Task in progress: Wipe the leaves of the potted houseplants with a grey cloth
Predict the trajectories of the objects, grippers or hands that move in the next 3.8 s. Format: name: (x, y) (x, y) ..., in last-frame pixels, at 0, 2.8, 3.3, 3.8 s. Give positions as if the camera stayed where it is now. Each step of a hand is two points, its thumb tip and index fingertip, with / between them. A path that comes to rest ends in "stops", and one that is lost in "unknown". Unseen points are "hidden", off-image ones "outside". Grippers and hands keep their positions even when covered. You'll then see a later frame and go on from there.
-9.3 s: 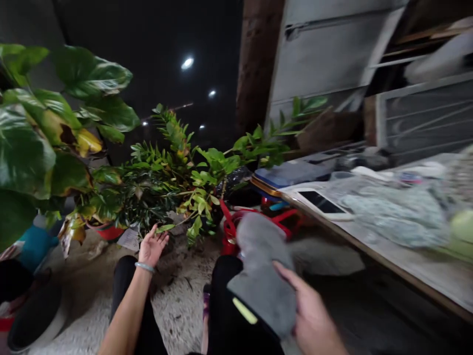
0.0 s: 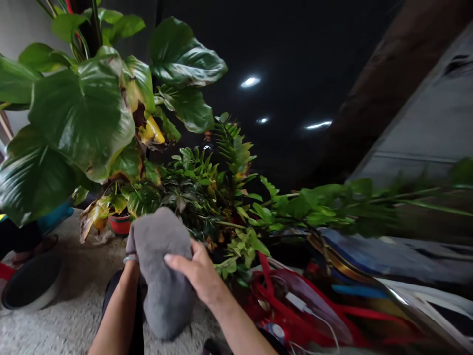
grey cloth: (163, 270) (130, 277) (148, 262) (177, 296)
right hand: (167, 254)/(167, 243) (131, 258)/(136, 245) (148, 247)/(151, 237) (181, 271)/(184, 258)

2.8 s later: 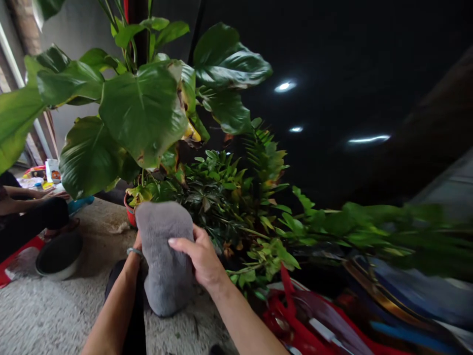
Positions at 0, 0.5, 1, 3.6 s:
grey cloth: (166, 256) (180, 248) (207, 283) (207, 301)
right hand: (169, 240)/(170, 231) (182, 235)/(183, 227) (213, 262)/(213, 252) (221, 278)/(220, 279)

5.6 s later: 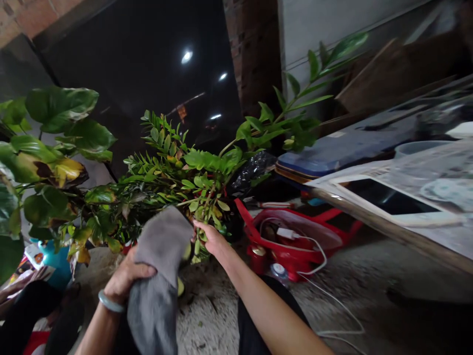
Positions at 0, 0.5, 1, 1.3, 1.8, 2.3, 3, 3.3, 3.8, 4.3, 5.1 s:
grey cloth: (159, 276) (166, 255) (160, 236) (167, 283) (164, 261) (166, 259) (152, 253) (165, 248) (164, 242) (163, 236) (117, 277)
left hand: (158, 270)/(160, 250) (168, 247)/(167, 232) (161, 229)/(160, 219) (173, 259)/(173, 247) (168, 247)/(167, 238) (169, 248)/(169, 240) (151, 232)/(151, 221) (167, 243)/(166, 234) (167, 233)/(164, 227) (165, 233)/(162, 228) (110, 257)/(113, 246)
right hand: (191, 222)/(194, 224) (195, 222)/(196, 225) (195, 222)/(197, 226) (195, 222)/(196, 226) (194, 223)/(196, 226) (193, 224)/(194, 227) (192, 227)/(194, 228) (189, 227)/(192, 228) (189, 226)/(192, 227) (186, 227)/(188, 227) (187, 232)/(190, 232)

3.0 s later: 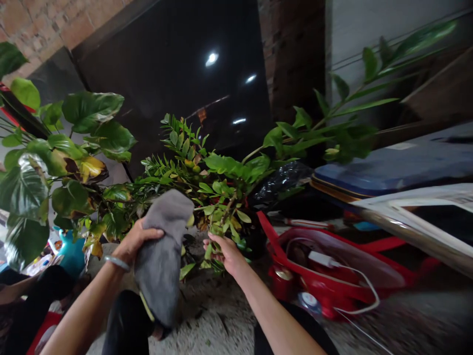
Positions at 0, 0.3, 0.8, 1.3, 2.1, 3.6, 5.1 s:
grey cloth: (163, 254) (176, 251) (176, 246) (176, 239) (128, 272) (123, 287) (160, 319)
left hand: (163, 233)/(164, 222) (179, 246)/(178, 237) (179, 236)/(177, 230) (177, 236)/(175, 230) (123, 252)/(126, 242) (122, 266)/(128, 251) (154, 299)/(155, 286)
right hand: (206, 234)/(208, 235) (203, 233)/(206, 234) (203, 233)/(206, 234) (200, 233)/(202, 233) (201, 238)/(203, 239) (185, 230)/(191, 231) (186, 292)/(182, 281)

